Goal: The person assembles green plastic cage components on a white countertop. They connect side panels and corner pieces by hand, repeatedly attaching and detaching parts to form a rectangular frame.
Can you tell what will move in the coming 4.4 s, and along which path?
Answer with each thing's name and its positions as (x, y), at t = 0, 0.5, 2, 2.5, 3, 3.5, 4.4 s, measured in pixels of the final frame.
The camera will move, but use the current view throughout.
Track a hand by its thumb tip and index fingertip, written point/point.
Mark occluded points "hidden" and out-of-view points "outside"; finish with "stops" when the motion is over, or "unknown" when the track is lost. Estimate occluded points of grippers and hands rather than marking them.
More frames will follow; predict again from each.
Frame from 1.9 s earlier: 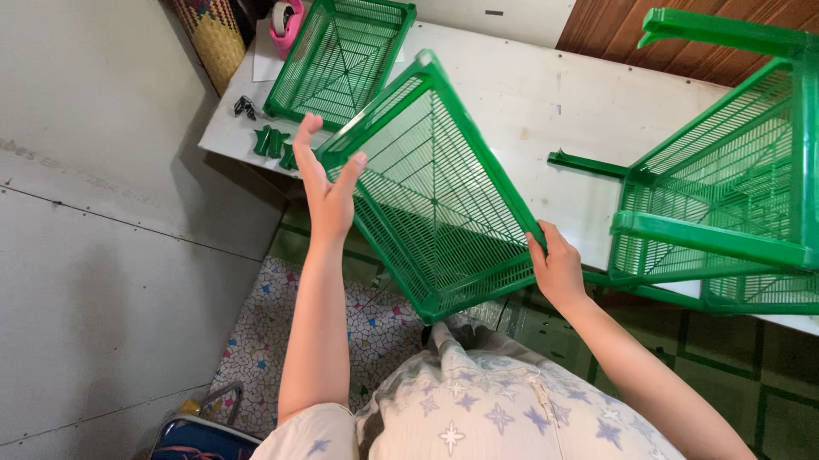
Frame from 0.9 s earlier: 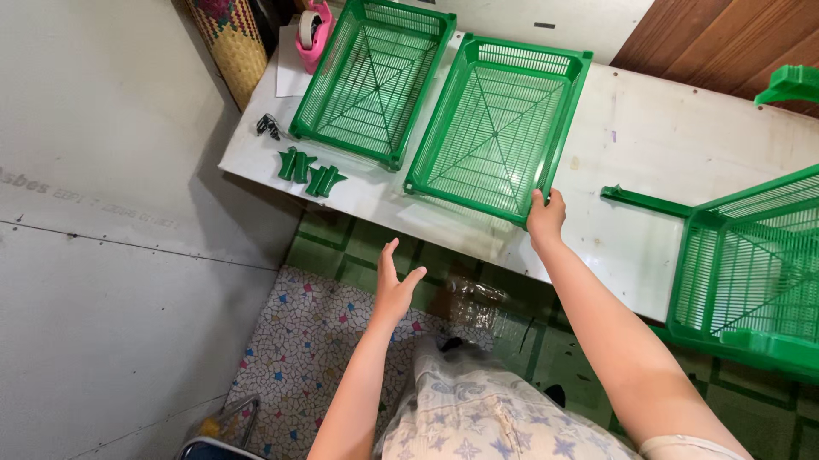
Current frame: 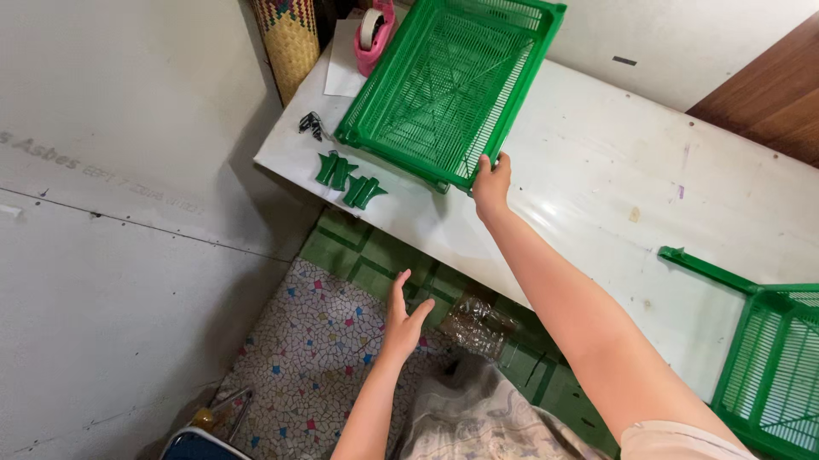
green plastic mesh tray: (450, 89) (442, 91) (436, 78) stops
green plastic tiered rack: (781, 371) (781, 371) (781, 371) (781, 371) outside outside outside
left hand: (431, 301)/(408, 271) (428, 310)/(409, 284) (584, 398)/(582, 327) outside outside outside outside
right hand: (485, 157)/(489, 153) (466, 145)/(472, 141) outside outside outside outside outside

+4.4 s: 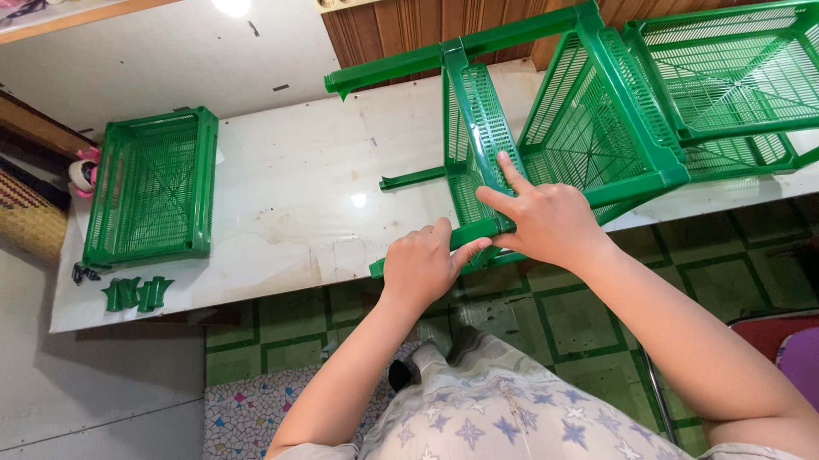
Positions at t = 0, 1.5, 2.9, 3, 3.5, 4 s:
green plastic rack leg: (433, 248) (424, 238) (428, 209) (428, 213) (411, 246) (383, 250)
left hand: (486, 246)/(438, 246) (482, 244)/(436, 237) (470, 230)/(433, 214) (466, 228)/(434, 215) (407, 233)/(417, 234) (381, 255)/(374, 242)
right hand: (490, 244)/(486, 195) (491, 245)/(473, 197) (488, 231)/(478, 192) (488, 230)/(480, 190) (490, 228)/(480, 185) (494, 223)/(481, 171)

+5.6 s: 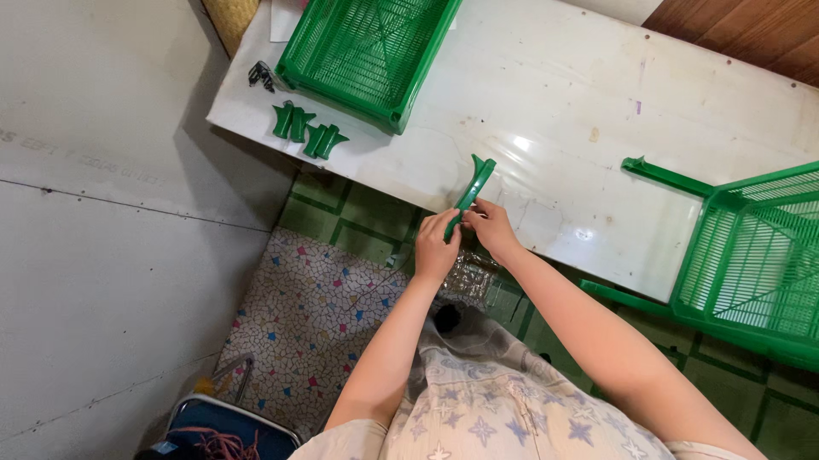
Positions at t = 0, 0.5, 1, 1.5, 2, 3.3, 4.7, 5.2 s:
green plastic tiered rack: (761, 262) (761, 262) (761, 262) (761, 262) outside outside (806, 214) (789, 215)
green plastic rack leg: (468, 198) (459, 186) stops
green plastic rack leg: outside outside outside outside outside outside (634, 259) (620, 271)
left hand: (457, 226)/(457, 211) (451, 212)/(446, 207) (452, 211)/(439, 200) (575, 215)/(567, 196) outside outside (738, 331)/(718, 290) (728, 335)/(680, 296)
right hand: (467, 212)/(463, 205) (463, 228)/(456, 205) (491, 237)/(482, 204) (764, 344)/outside outside outside (733, 333)/outside (717, 331)/(801, 270)

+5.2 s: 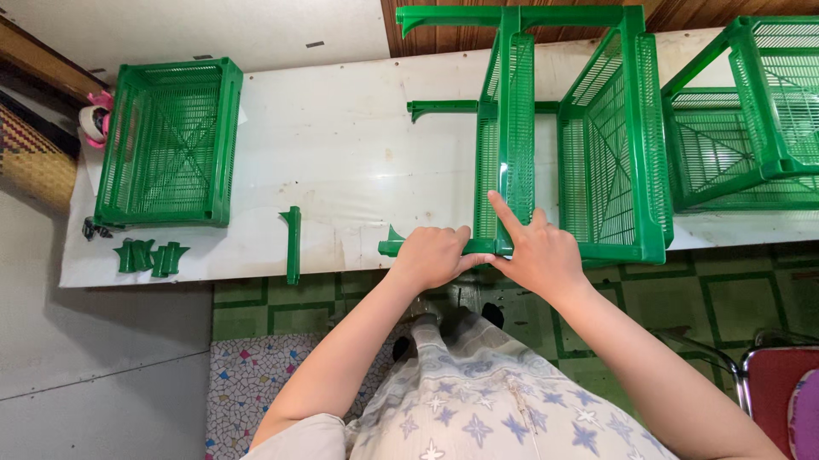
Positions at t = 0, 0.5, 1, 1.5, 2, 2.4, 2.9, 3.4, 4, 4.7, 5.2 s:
green plastic rack leg: (293, 244) (293, 244) (293, 244) (293, 244) (293, 244) (293, 244) (293, 244) (293, 244) (297, 226) (278, 228) (260, 233)
green plastic rack leg: (438, 247) (432, 246) (435, 254) (434, 240) (416, 236) (399, 251) (362, 249) (342, 236) (321, 223) (296, 225) (280, 230)
left hand: (489, 260)/(454, 247) (487, 261)/(453, 248) (485, 265)/(451, 252) (482, 262)/(449, 244) (449, 251)/(437, 225) (426, 265)/(423, 241) (380, 264)/(380, 253) (326, 255)/(317, 221) (306, 266)/(294, 241) (295, 268)/(283, 244) (276, 273)/(261, 249)
right hand: (485, 261)/(491, 191) (485, 262)/(492, 192) (486, 265)/(490, 199) (485, 266)/(488, 201) (478, 262)/(505, 186) (434, 274)/(431, 243) (391, 280)/(393, 261) (358, 269)/(363, 244) (324, 256)/(334, 232) (306, 261)/(301, 237) (293, 272)/(286, 245)

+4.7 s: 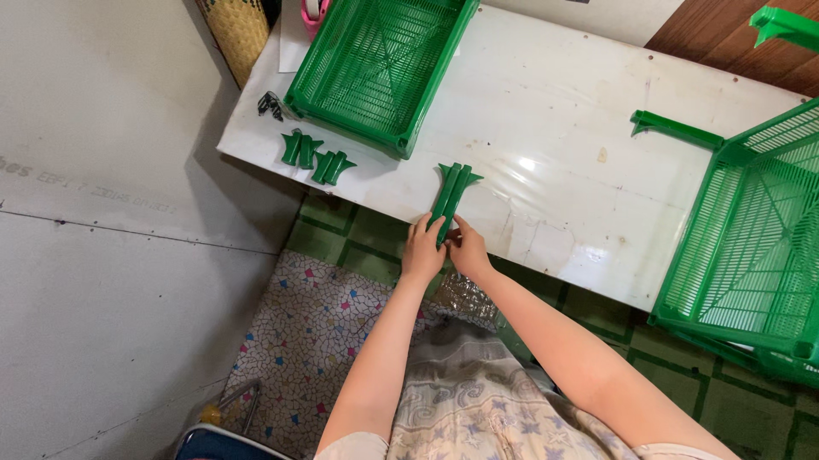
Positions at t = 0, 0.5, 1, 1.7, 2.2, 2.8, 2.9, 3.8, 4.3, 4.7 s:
green plastic tiered rack: (755, 249) (755, 249) (755, 249) (755, 249) (773, 234) (776, 261) (785, 269) outside outside outside
green plastic rack leg: (444, 198) (422, 195) (416, 203) stops
green plastic rack leg: (456, 201) (433, 197) (428, 206) stops
left hand: (442, 246)/(442, 217) (419, 241)/(415, 211) (469, 243)/(453, 200) (754, 288)/(756, 228) (813, 230)/(793, 186) (805, 263)/(797, 218) (807, 278)/(806, 230) outside (753, 319)/(787, 292) (710, 318)/(725, 296)
right hand: (451, 242)/(454, 214) (431, 247)/(431, 214) (491, 257)/(495, 219) outside outside outside outside outside outside outside

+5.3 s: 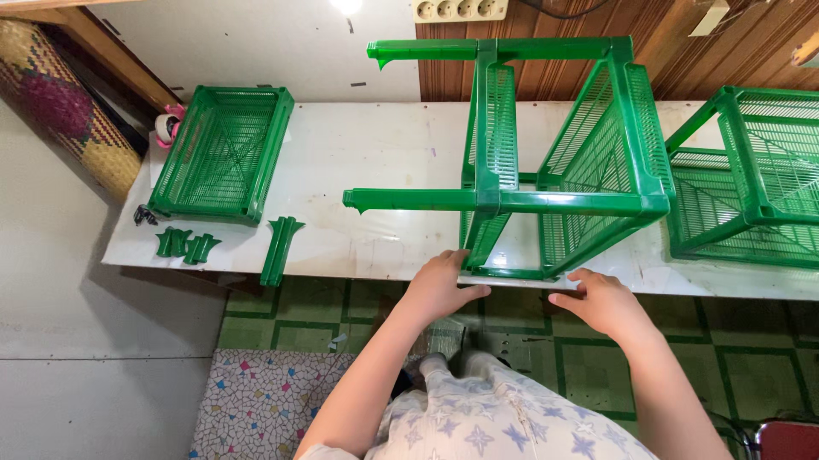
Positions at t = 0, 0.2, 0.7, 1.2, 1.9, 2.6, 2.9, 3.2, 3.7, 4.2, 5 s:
green plastic rack leg: (409, 199) (409, 199) (412, 196) (413, 217) (416, 220) (400, 211) (408, 214) (408, 226) (402, 209) (414, 217) (396, 243)
left hand: (484, 287)/(464, 244) (474, 249)/(465, 219) (466, 206)/(445, 174) (467, 221)/(428, 212) (468, 225)/(429, 216) (457, 227)/(419, 214) (458, 225)/(421, 214) (461, 229)/(420, 225) (460, 225)/(419, 211) (461, 225)/(426, 216) (380, 222)/(409, 224)
right hand: (553, 295)/(571, 274) (534, 270)/(543, 241) (462, 219)/(470, 152) (467, 224)/(461, 156) (469, 227)/(475, 191) (460, 229)/(471, 196) (465, 229)/(473, 196) (467, 230)/(474, 196) (467, 229)/(471, 193) (471, 229)/(478, 193) (459, 232)/(469, 141)

